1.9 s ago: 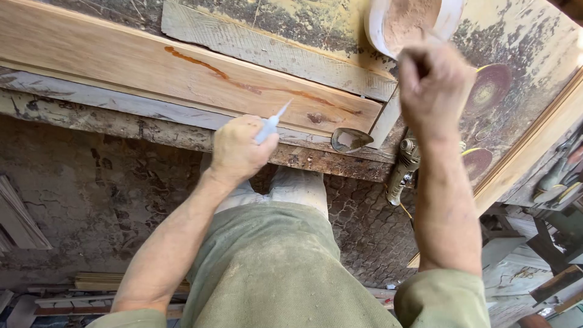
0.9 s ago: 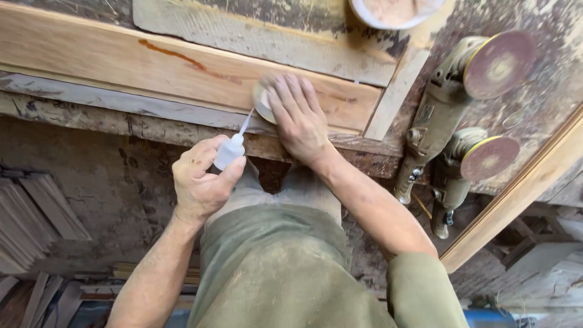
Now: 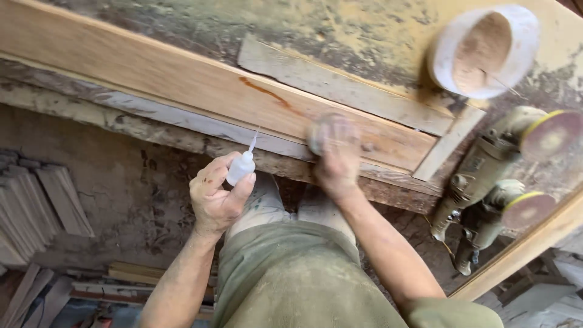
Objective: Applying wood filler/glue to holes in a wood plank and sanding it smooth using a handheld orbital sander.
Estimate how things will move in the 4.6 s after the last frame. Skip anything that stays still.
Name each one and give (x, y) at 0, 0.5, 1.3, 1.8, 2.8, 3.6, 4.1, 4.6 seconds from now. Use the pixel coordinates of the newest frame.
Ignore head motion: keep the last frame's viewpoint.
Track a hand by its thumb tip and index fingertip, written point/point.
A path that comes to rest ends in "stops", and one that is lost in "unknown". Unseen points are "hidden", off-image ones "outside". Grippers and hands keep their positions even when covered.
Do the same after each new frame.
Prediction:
small white glue bottle with nozzle: (241, 168) (157, 136) (109, 133) (201, 116) (255, 129) (273, 135) (240, 122) (127, 112)
worn grey sandpaper disc: (326, 135) (346, 133) (262, 115) (356, 135) (368, 139) (368, 139) (368, 140) (189, 72)
left hand: (258, 167)/(244, 175) (171, 139)/(163, 137) (124, 138)/(116, 132) (208, 119)/(196, 123) (263, 135)/(250, 135) (279, 143)/(266, 141) (244, 129)/(233, 130) (146, 113)/(137, 114)
right hand: (327, 144)/(322, 121) (336, 142)/(332, 116) (265, 131)/(250, 106) (341, 143)/(343, 124) (355, 146)/(364, 128) (357, 148)/(364, 128) (358, 149)/(365, 129) (209, 96)/(189, 66)

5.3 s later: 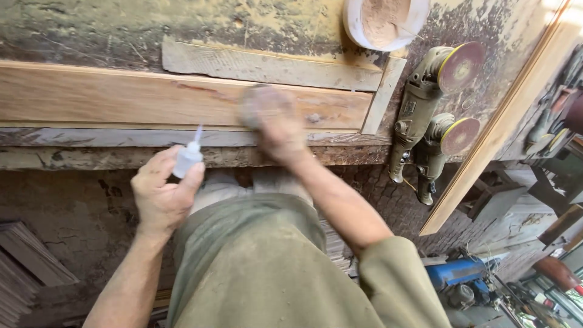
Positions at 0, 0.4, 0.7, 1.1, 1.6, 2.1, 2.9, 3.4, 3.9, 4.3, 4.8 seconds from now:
small white glue bottle with nozzle: (188, 159) (287, 148) (303, 149) (294, 150) (310, 145) (321, 140) (155, 172) outside outside outside outside
worn grey sandpaper disc: (261, 107) (376, 103) (378, 104) (378, 104) (378, 104) (382, 104) (229, 118) (147, 115) (165, 126) stops
white plastic tub of wood powder: (385, 16) (385, 16) (385, 16) (385, 16) (385, 16) (385, 16) (385, 16) (385, 16) (385, 16) (373, 9) outside
left hand: (205, 161)/(195, 161) (299, 149)/(284, 151) (314, 151)/(298, 157) (308, 153)/(292, 162) (321, 147)/(306, 151) (329, 145)/(315, 146) (170, 173)/(160, 177) outside outside outside outside
right hand: (267, 114)/(248, 96) (369, 109)/(372, 94) (369, 109)/(374, 94) (369, 110)/(374, 94) (370, 110)/(374, 95) (375, 110)/(377, 96) (232, 133)/(218, 110) (149, 137)/(137, 105) (246, 80)/(254, 51) (343, 38)/(353, 47) (178, 12)/(191, 16)

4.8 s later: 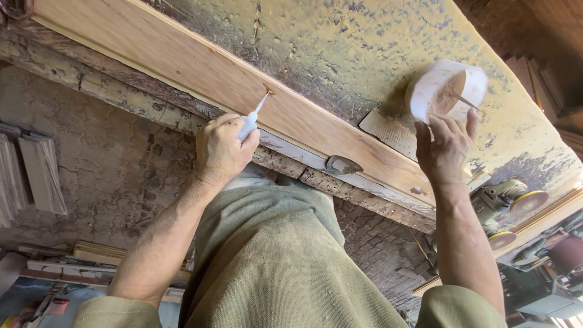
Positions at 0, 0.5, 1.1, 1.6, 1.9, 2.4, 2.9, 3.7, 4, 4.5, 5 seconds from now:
small white glue bottle with nozzle: (248, 126) (248, 126) (237, 120) (212, 103) (178, 97) (173, 105) (172, 121) (63, 73) (69, 79) (57, 77) (50, 37)
worn grey sandpaper disc: (343, 166) (343, 166) (343, 166) (343, 166) (343, 166) (343, 166) (344, 176) (297, 138) (244, 91) (229, 76) (209, 88)
left hand: (251, 129)/(241, 135) (254, 130)/(245, 134) (241, 122)/(234, 133) (215, 104)/(204, 119) (187, 102)/(180, 100) (187, 111)/(176, 107) (186, 124)/(177, 118) (85, 89)/(73, 64) (89, 98)/(74, 71) (74, 91)/(61, 78) (66, 44)/(57, 43)
right hand: (422, 117)/(423, 120) (427, 100)/(427, 90) (432, 100)/(424, 101) (440, 99)/(432, 106) (411, 120)/(403, 136) (290, 150)/(305, 129) (322, 174)/(358, 164) (288, 141)/(297, 127) (239, 98)/(240, 79) (230, 89)/(221, 64) (206, 104)/(200, 77)

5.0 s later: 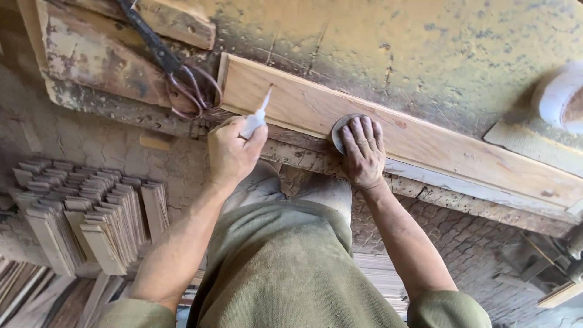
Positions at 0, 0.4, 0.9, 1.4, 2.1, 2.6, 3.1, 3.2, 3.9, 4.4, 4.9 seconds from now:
small white glue bottle with nozzle: (253, 124) (242, 117) (274, 126) (228, 118) (202, 148) (194, 152) (203, 149) (197, 150) (223, 128) (247, 125) (281, 128)
worn grey sandpaper disc: (351, 133) (350, 133) (350, 132) (350, 132) (284, 103) (341, 127) (389, 136) (397, 140) (385, 118) (437, 119) (437, 118)
left hand: (264, 127)/(256, 127) (253, 119)/(249, 126) (287, 128)/(274, 136) (239, 120)/(233, 129) (215, 148)/(210, 150) (212, 170)/(175, 158) (212, 164)/(188, 151) (211, 163)/(183, 150) (235, 131)/(226, 125) (257, 127)/(252, 125) (289, 131)/(281, 132)
right hand: (346, 147)/(340, 126) (344, 148)/(340, 126) (345, 146)/(340, 125) (345, 146)/(339, 125) (286, 114)/(276, 96) (331, 136)/(327, 118) (370, 136)/(372, 122) (379, 142)/(385, 119) (374, 118)/(370, 108) (421, 130)/(433, 109) (422, 129)/(433, 107)

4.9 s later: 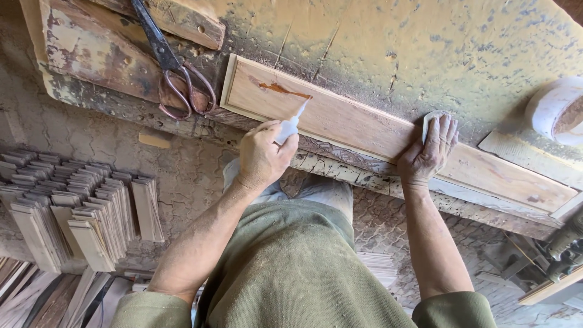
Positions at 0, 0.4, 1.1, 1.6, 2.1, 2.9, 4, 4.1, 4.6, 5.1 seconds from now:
small white glue bottle with nozzle: (287, 130) (237, 123) (274, 151) (304, 147) (360, 150) (392, 157) (388, 160) (363, 150) (348, 178) (259, 215)
worn grey sandpaper disc: (436, 127) (436, 126) (383, 144) (427, 145) (498, 160) (498, 161) (499, 165) (495, 161) (399, 188) (314, 176)
left hand: (295, 134)/(287, 135) (248, 126)/(243, 125) (282, 156)/(277, 153) (307, 153)/(302, 146) (367, 153)/(354, 155) (398, 161)/(383, 165) (393, 164)/(382, 166) (366, 154)/(361, 155) (353, 184)/(350, 169) (273, 224)/(260, 204)
right hand: (421, 136)/(433, 116) (422, 135)/(434, 116) (368, 142)/(375, 140) (413, 139)/(414, 134) (479, 164)/(499, 150) (478, 164)/(498, 151) (481, 168)/(504, 155) (472, 165)/(501, 152) (394, 194)/(396, 184) (307, 185)/(307, 169)

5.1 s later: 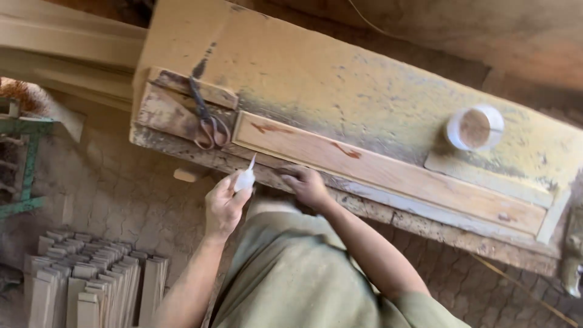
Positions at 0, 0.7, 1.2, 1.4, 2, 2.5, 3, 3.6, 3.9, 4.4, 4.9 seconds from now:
small white glue bottle with nozzle: (244, 180) (199, 172) (455, 274) outside outside outside stops
worn grey sandpaper disc: (288, 172) hidden hidden hidden hidden outside outside stops
white plastic tub of wood powder: (475, 128) (475, 128) (475, 128) (475, 128) (475, 128) (475, 128) (475, 128) (475, 128) (475, 128) (475, 128) (513, 129)
large scissors with reddish handles: (205, 117) (273, 151) outside outside outside outside outside stops
olive power sander with yellow-rimmed pad: outside outside outside outside outside outside outside outside outside (566, 301) (573, 293)
left hand: (254, 189)/(245, 175) (207, 173)/(203, 171) (447, 281)/(459, 267) outside outside outside outside outside/(517, 317) outside (489, 310)/(489, 303) (503, 132)/(502, 125)
right hand: (284, 179)/(284, 170) (270, 175)/(274, 174) outside outside outside outside outside outside outside (562, 313)/(535, 293) (564, 299)/(553, 277)

